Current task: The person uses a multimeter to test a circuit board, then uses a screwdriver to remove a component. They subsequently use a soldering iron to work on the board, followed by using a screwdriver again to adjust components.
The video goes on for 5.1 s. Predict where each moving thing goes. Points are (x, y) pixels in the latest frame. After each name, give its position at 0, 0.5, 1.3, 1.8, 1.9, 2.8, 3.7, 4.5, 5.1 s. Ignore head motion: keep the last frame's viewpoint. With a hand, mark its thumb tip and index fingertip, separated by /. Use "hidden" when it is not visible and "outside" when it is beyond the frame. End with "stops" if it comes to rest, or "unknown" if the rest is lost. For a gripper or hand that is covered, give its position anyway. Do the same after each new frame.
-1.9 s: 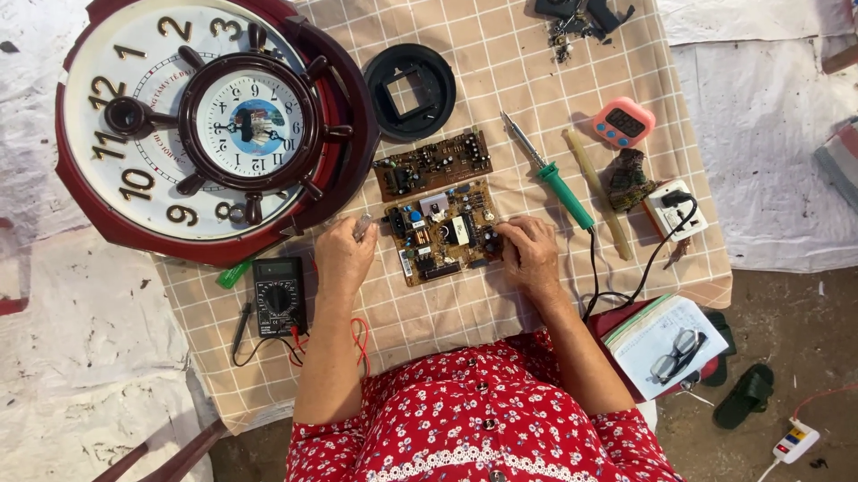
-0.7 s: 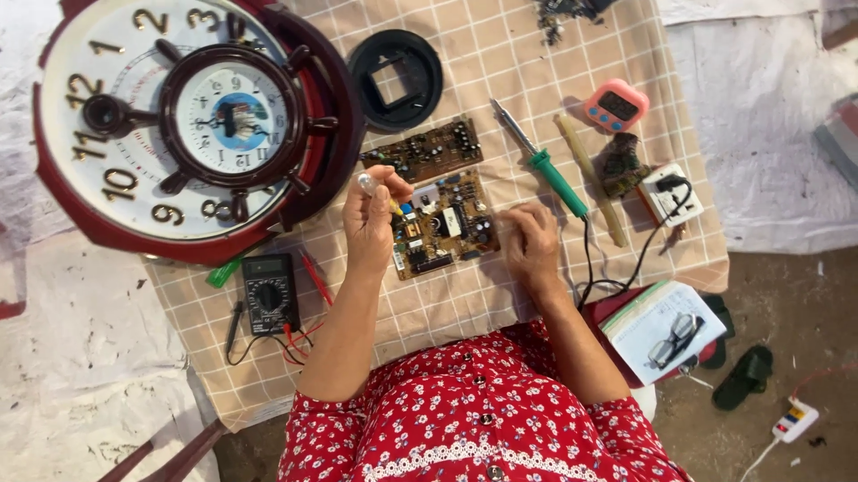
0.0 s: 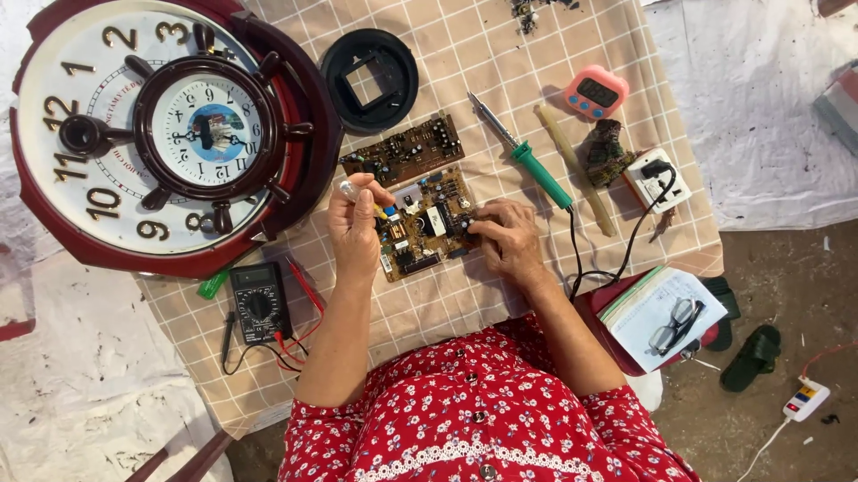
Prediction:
screwdriver with clear and yellow handle: (365, 201) (366, 204) (374, 192) (397, 210) (390, 211) (386, 194) (390, 202) stops
left hand: (365, 192)/(370, 177) (367, 194)/(372, 179) (384, 184)/(389, 167) (425, 200)/(414, 199) (417, 197)/(412, 204) (392, 195)/(396, 185) (399, 204)/(401, 196) (412, 204)/(398, 184) (410, 204)/(390, 204)

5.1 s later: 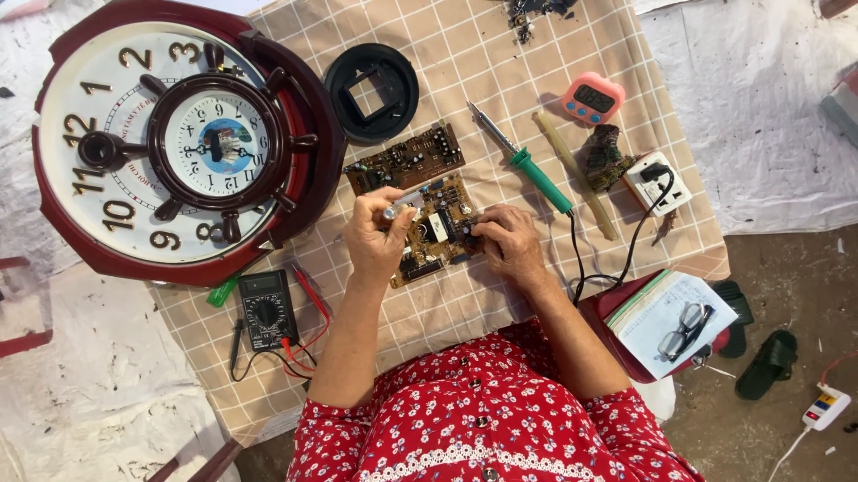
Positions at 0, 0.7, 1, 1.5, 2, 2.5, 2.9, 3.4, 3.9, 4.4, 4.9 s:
screwdriver with clear and yellow handle: (391, 213) (393, 214) (391, 208) (388, 208) (387, 214) (381, 217) (379, 212) (423, 202) (429, 202) (444, 211) (444, 211)
left hand: (410, 209)/(392, 208) (416, 214)/(404, 203) (396, 210)/(404, 196) (395, 213)/(399, 191) (403, 208)/(391, 196) (398, 214)/(388, 208) (384, 210)/(391, 192) (426, 200)/(437, 190) (435, 200)/(445, 190) (466, 209)/(450, 202) (454, 211)/(457, 198)

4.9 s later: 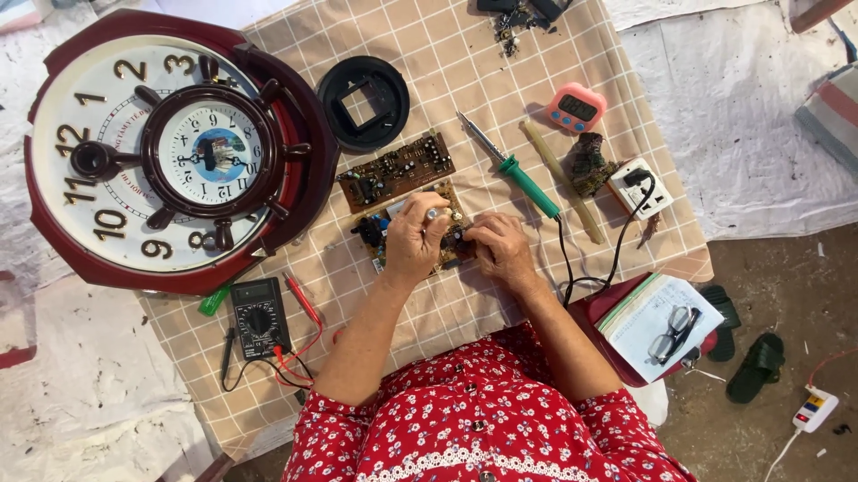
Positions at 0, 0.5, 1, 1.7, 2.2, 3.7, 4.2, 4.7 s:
screwdriver with clear and yellow handle: (434, 214) (431, 217) (438, 223) (432, 228) (440, 234) (506, 312) (522, 294) (501, 228)
left hand: (445, 214)/(447, 201) (441, 218)/(442, 196) (459, 221)/(447, 212) (454, 224)/(441, 208) (462, 234)/(447, 226) unknown
right hand: (478, 239)/(468, 239) (479, 239)/(468, 239) (479, 239)/(468, 239) (477, 238)/(467, 239) (479, 235)/(469, 221) (491, 310)/(490, 297) (515, 286)/(517, 283) (499, 228)/(496, 223)

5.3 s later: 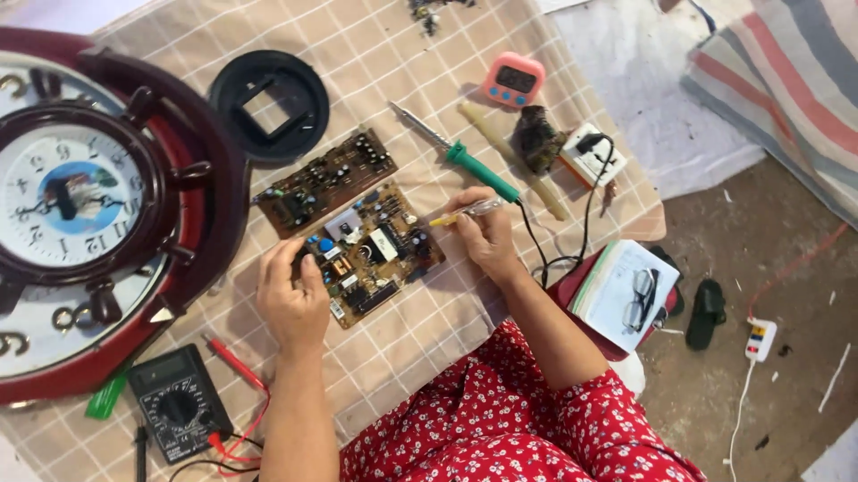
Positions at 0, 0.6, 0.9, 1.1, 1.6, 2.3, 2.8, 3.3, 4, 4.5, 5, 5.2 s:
screwdriver with clear and yellow handle: (463, 213) (466, 212) (465, 209) (471, 209) (453, 216) (432, 219) (424, 219) (422, 217) (414, 214) (407, 211) (403, 229) (395, 204)
left hand: (305, 253)/(304, 241) (309, 255)/(309, 243) (306, 254)/(308, 242) (299, 257)/(305, 240) (296, 259)/(303, 239) (296, 260)/(301, 243) (293, 259)/(300, 243) (296, 257)/(300, 244) (297, 257)/(300, 244) (298, 257)/(300, 243) (389, 244)/(376, 208) (424, 217)/(422, 193)
right hand: (459, 214)/(462, 197) (464, 212)/(467, 200) (462, 209)/(469, 201) (466, 207)/(473, 202) (449, 219)/(455, 213) (423, 216)/(426, 217) (423, 213)/(416, 211) (420, 213)/(418, 209) (421, 212)/(404, 206) (411, 206)/(406, 195) (404, 233)/(392, 204) (410, 229)/(407, 205)

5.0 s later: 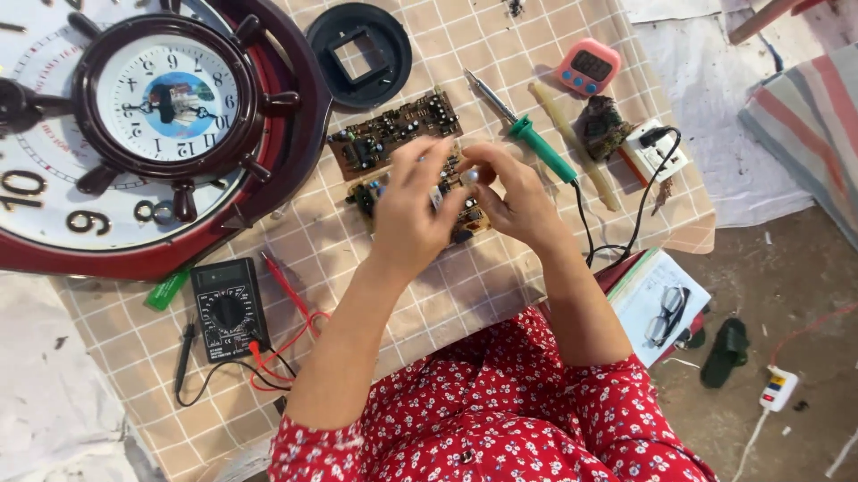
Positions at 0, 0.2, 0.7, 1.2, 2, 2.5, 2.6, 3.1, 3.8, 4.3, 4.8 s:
screwdriver with clear and yellow handle: (468, 177) (466, 150) (495, 154) (492, 150) (494, 151) (486, 155) (487, 149) (398, 164) (411, 170) (432, 163) (416, 163)
left hand: (458, 183)/(452, 147) (493, 165)/(496, 142) (503, 156)/(505, 135) (496, 150)/(503, 132) (516, 152)/(494, 146) (509, 158)/(490, 137) (500, 156)/(497, 140) (399, 158)/(383, 151) (420, 165)/(411, 158) (445, 162)/(440, 150) (431, 159)/(424, 144)
right hand: (468, 181)/(463, 151) (473, 179)/(475, 156) (483, 167)/(476, 167) (489, 158)/(475, 146) (483, 163)/(462, 154) (477, 166)/(461, 155) stops

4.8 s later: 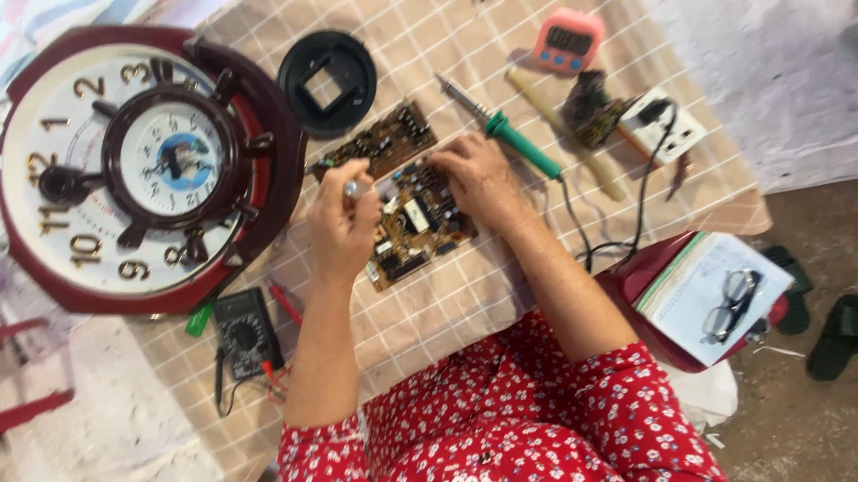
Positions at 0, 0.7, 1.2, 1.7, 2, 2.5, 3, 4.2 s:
screwdriver with clear and yellow handle: (357, 191) (352, 190) (350, 198) (299, 251) (305, 247) (319, 254) (309, 249) (330, 225)
left hand: (369, 186)/(364, 170) (362, 188)/(360, 177) (357, 192)/(354, 188) (316, 252)/(309, 254) (319, 251)/(313, 255) (332, 251)/(327, 262) (327, 241)/(328, 234) (340, 232)/(338, 224)

